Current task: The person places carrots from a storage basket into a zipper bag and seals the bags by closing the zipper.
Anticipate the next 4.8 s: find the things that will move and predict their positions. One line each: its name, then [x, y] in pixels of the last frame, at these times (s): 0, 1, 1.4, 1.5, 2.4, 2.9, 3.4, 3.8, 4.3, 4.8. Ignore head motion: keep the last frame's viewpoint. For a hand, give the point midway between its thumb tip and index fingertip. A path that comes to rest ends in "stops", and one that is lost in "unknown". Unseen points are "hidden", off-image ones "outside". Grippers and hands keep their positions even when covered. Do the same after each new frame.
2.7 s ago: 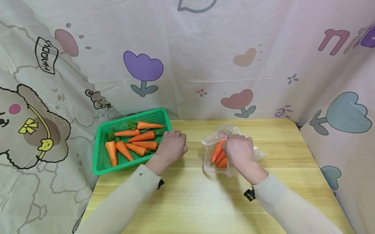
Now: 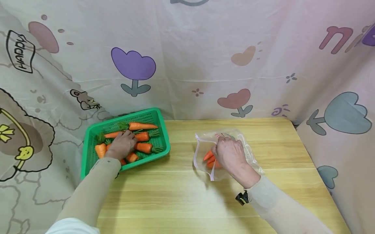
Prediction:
clear zipper bag: [224, 154] [226, 156] [224, 155] [224, 155] [212, 156] [209, 160] [212, 161] [216, 159] [215, 151] [216, 151]
orange carrot: [216, 164] [217, 166] [217, 164] [217, 164] [210, 164] [204, 168] [217, 173] [222, 172] [221, 168] hidden
orange carrot: [210, 154] [212, 155] [211, 154] [211, 154] [204, 156] [200, 155] [210, 160] [216, 159] hidden hidden
orange carrot: [142, 148] [133, 140] [136, 139] [138, 142] [193, 150] [197, 145] [203, 150] [208, 153] [210, 151] hidden
left hand: [128, 146] [117, 143] [120, 143] [124, 145] [176, 155] [183, 149] [189, 149] [178, 159] [186, 150] [188, 149]
right hand: [217, 149] [218, 148] [219, 147] [219, 147] [214, 146] [208, 150] [213, 143] [220, 140] [217, 147] [210, 148]

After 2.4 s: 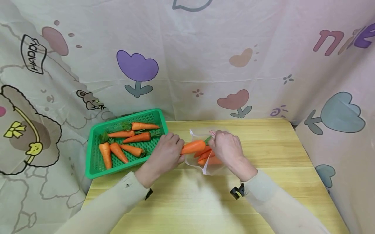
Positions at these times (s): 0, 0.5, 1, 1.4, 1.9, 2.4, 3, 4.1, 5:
orange carrot: [210, 161] [204, 164] [216, 169] [221, 168] [220, 164] hidden hidden [212, 162] [214, 163]
orange carrot: [203, 153] [200, 152] [209, 156] [215, 155] hidden hidden hidden hidden hidden
orange carrot: [193, 148] [197, 143] [203, 148] [207, 149] [210, 148] hidden hidden [207, 149] [207, 150]
left hand: [177, 152] [184, 147] [190, 146] [178, 156] [187, 148] [188, 147] [187, 147] [182, 147] [127, 134]
right hand: [213, 143] [208, 147] [212, 141] [219, 137] [216, 145] [209, 146] [207, 145] [211, 144] [214, 145]

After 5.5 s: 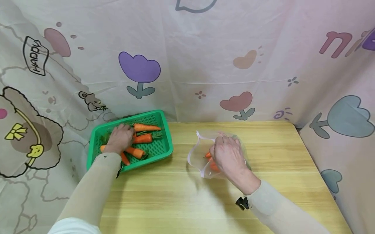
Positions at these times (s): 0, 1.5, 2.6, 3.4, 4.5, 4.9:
clear zipper bag: [216, 155] [216, 156] [218, 157] [214, 156] [209, 163] [210, 164]
orange carrot: [142, 138] [143, 142] [139, 139] [160, 150] [197, 150] [199, 150]
left hand: [128, 138] [128, 142] [126, 141] [145, 153] [188, 153] [191, 152]
right hand: [216, 149] [215, 150] [217, 151] [219, 147] [207, 151] [209, 155]

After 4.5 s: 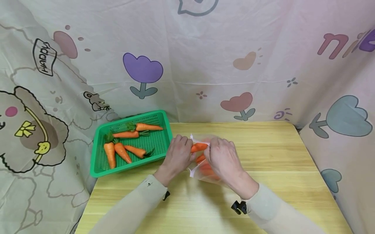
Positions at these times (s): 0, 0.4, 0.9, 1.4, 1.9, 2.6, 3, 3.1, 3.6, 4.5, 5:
clear zipper bag: [210, 161] [211, 161] [214, 163] [214, 162] [217, 163] [219, 162] stops
orange carrot: [198, 148] [200, 148] [203, 153] [205, 158] stops
orange carrot: [136, 151] [136, 151] [136, 151] [136, 151] [136, 151] [136, 151] [136, 151] [136, 151] [139, 151] [148, 144] [148, 145]
left hand: [189, 152] [192, 151] [197, 150] [181, 146] [148, 137] [129, 140] [128, 145] [127, 147] [127, 148] [138, 148] [135, 151]
right hand: [207, 149] [210, 153] [212, 150] [214, 152] stops

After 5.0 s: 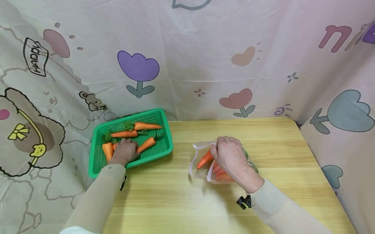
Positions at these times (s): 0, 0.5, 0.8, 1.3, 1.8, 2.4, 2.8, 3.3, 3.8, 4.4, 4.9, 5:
clear zipper bag: [220, 162] [220, 163] [221, 162] [221, 162] [221, 162] [219, 160] [220, 160] [223, 161] [226, 161] stops
orange carrot: [146, 145] [147, 144] [149, 144] [148, 143] [146, 136] [162, 149] [189, 163] [203, 156] [209, 156] [211, 157] [211, 168] [211, 168]
left hand: [134, 150] [134, 151] [135, 151] [134, 150] [132, 144] [144, 158] [170, 170] [195, 157] [203, 154] [205, 156] [182, 150] [174, 148]

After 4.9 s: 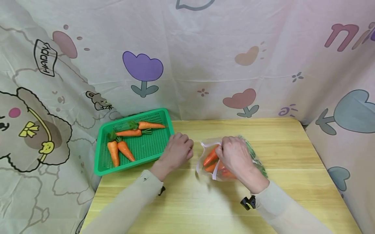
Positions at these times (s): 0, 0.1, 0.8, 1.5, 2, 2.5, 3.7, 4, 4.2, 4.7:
orange carrot: [125, 151] [125, 151] [125, 151] [128, 152] [137, 148] [147, 139] [147, 136] [150, 133] [153, 134] [170, 154]
left hand: [185, 150] [177, 147] [131, 137] [119, 149] [125, 148] [137, 144] [132, 146] [133, 142] [136, 144] [154, 159]

